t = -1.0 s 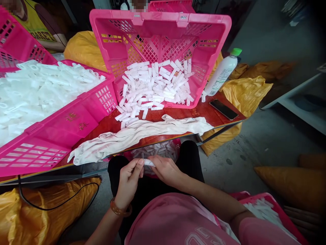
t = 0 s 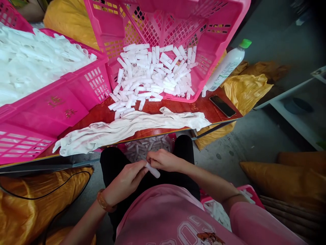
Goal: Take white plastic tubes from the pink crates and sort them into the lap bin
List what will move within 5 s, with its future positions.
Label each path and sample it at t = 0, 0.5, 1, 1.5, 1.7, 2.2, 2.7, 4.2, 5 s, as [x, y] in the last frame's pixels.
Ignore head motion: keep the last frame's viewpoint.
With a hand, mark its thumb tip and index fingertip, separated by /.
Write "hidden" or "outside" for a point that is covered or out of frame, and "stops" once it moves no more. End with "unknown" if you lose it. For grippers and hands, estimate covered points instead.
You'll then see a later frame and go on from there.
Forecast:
translucent white plastic tube: [153, 171] [152, 172] [152, 164] hidden hidden hidden hidden hidden hidden
translucent white plastic tube: hidden hidden hidden hidden hidden [74, 131] [136, 155] [146, 159] hidden
white plastic tube insert: hidden hidden hidden hidden hidden [147, 128] [151, 152] hidden hidden
left hand: [148, 168]/[149, 172] [147, 167]/[144, 175] [149, 170]/[150, 167] outside outside [67, 134]/[73, 124] [138, 156]/[142, 151] [145, 164]/[147, 163] [116, 150]/[117, 141]
right hand: [151, 163]/[150, 165] [150, 169]/[154, 169] [154, 166]/[151, 167] [149, 112]/[139, 110] [147, 105]/[140, 106] [147, 127]/[143, 127] [148, 157]/[144, 156] [150, 162]/[150, 165] [153, 160]/[148, 154]

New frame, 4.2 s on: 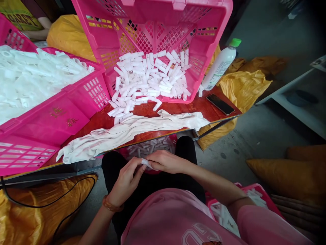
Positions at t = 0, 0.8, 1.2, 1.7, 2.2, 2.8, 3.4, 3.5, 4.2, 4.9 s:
translucent white plastic tube: hidden hidden hidden hidden [112, 133] [137, 153] [140, 156] [143, 157] hidden hidden
white plastic tube insert: hidden hidden hidden hidden [142, 132] [147, 156] [147, 157] hidden hidden hidden
white plastic tube insert: [157, 105] [157, 105] [157, 105] [157, 105] [157, 105] [157, 105] [157, 105] [157, 105] [154, 108] [150, 108]
left hand: [145, 167]/[147, 166] [116, 155]/[117, 146] outside [1, 98]/outside [101, 137]/[104, 131] [131, 153]/[132, 149] [136, 159]/[140, 168] [142, 163]/[146, 168] outside unknown
right hand: [149, 165]/[150, 168] [154, 163]/[149, 157] [127, 114]/[124, 116] [142, 115]/[141, 109] [142, 141]/[140, 140] [142, 162]/[137, 161] [147, 161]/[143, 161] [146, 162]/[143, 160] [159, 109]/[154, 106] [152, 113]/[148, 109]

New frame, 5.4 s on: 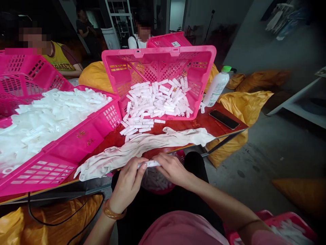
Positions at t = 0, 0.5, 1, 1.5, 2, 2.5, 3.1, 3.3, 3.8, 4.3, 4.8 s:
translucent white plastic tube: [144, 165] [151, 169] [152, 165] hidden hidden hidden hidden hidden hidden hidden hidden
white plastic tube insert: [154, 163] [157, 171] hidden hidden hidden hidden hidden hidden hidden hidden hidden
translucent white plastic tube: hidden hidden hidden hidden hidden [38, 125] [146, 171] [148, 172] [152, 173] hidden hidden
white plastic tube insert: [159, 121] [159, 121] [159, 121] [159, 121] [156, 124] [164, 142] [154, 172] [154, 173] hidden hidden hidden
left hand: [145, 166]/[148, 162] [143, 170]/[145, 172] [150, 164]/[151, 174] [127, 163]/[129, 157] [65, 115]/[64, 119] [58, 125]/[52, 126] [150, 170]/[151, 171] [141, 171]/[144, 164] [149, 177]/[151, 187] [78, 160]/[82, 156] [28, 145]/[32, 140]
right hand: [154, 167]/[151, 165] [150, 176]/[148, 173] [157, 164]/[154, 159] [165, 178]/[158, 167] [158, 124]/[159, 122] [165, 139]/[163, 139] [152, 175]/[151, 176] [150, 179]/[148, 178] [153, 177]/[149, 173] [148, 166]/[144, 160] [139, 135]/[137, 132]

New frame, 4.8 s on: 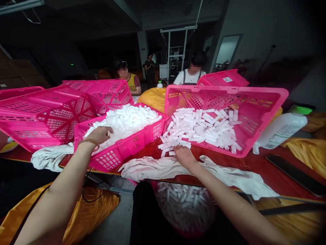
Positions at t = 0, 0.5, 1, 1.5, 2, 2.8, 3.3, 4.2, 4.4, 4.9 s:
translucent white plastic tube: hidden [152, 166] [188, 202] [189, 201] [189, 200] hidden hidden hidden hidden hidden
white plastic tube insert: [173, 153] [209, 209] [196, 207] [195, 207] hidden hidden hidden hidden hidden hidden
translucent white plastic tube: hidden hidden hidden hidden hidden hidden hidden [117, 129] [156, 170] [177, 196]
white plastic tube insert: hidden hidden hidden hidden hidden hidden [160, 148] [201, 190] [192, 193] [187, 196]
left hand: [110, 135]/[113, 133] [154, 168]/[150, 161] [189, 205]/[192, 197] [186, 197]/[184, 210] [171, 192]/[171, 189] [154, 190]/[155, 183] [106, 132]/[107, 132] [123, 132]/[119, 131] [160, 171]/[158, 167] [179, 198]/[181, 193]
right hand: [177, 154]/[175, 150] [205, 215]/[201, 204] [195, 212]/[191, 208] [191, 208]/[186, 203] [190, 209]/[188, 209] [183, 208]/[180, 199] [162, 153]/[161, 155] [199, 197]/[197, 197] [190, 200]/[187, 200] [190, 202]/[186, 197]

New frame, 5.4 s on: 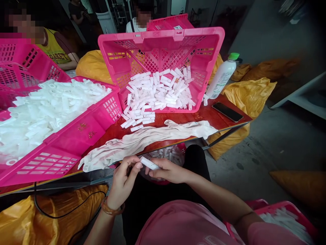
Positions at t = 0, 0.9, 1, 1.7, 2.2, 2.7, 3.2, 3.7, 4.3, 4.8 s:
translucent white plastic tube: [148, 163] [154, 164] [153, 164] [159, 171] hidden hidden hidden hidden hidden hidden
translucent white plastic tube: hidden hidden hidden hidden hidden hidden [59, 126] [114, 156] [143, 168] [150, 164]
white plastic tube insert: hidden hidden hidden hidden [131, 130] [156, 128] [165, 157] [155, 159] [157, 162] [158, 167]
left hand: [139, 165]/[139, 160] [147, 167]/[150, 172] [147, 167]/[149, 175] [145, 172]/[146, 166] [9, 131]/[15, 128] [61, 130]/[60, 131] [58, 131]/[55, 133] [118, 163]/[112, 149] [143, 175]/[146, 167] [144, 164]/[145, 164]
right hand: [150, 175]/[147, 174] [152, 172]/[155, 172] [155, 166]/[156, 166] [157, 176]/[159, 176] [137, 131]/[134, 129] [155, 131]/[156, 125] [164, 163]/[160, 156] [149, 165]/[149, 164] [159, 164]/[154, 162] [151, 175]/[151, 174]

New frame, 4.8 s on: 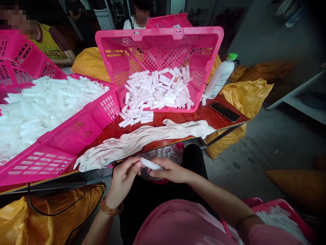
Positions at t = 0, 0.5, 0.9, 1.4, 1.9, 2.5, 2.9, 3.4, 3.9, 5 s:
translucent white plastic tube: [148, 163] [152, 166] [153, 169] [154, 176] [153, 180] hidden hidden hidden hidden hidden
translucent white plastic tube: hidden hidden hidden hidden hidden hidden hidden [116, 147] [148, 164] [150, 166]
white plastic tube insert: hidden hidden hidden hidden hidden hidden [146, 117] [152, 154] [155, 166] [154, 166]
left hand: [142, 164]/[142, 164] [146, 167]/[146, 176] [147, 168]/[149, 178] [149, 176]/[151, 176] [148, 188]/[153, 179] [85, 159]/[89, 154] [29, 125]/[27, 121] [109, 148]/[111, 143] [147, 165]/[150, 156] [147, 164]/[148, 173]
right hand: [149, 175]/[149, 174] [152, 171]/[150, 169] [154, 171]/[152, 169] [155, 175]/[154, 178] [154, 187]/[150, 184] [146, 126]/[141, 122] [148, 123]/[149, 118] [149, 162]/[148, 160] [152, 171]/[149, 169] [156, 169]/[154, 166]

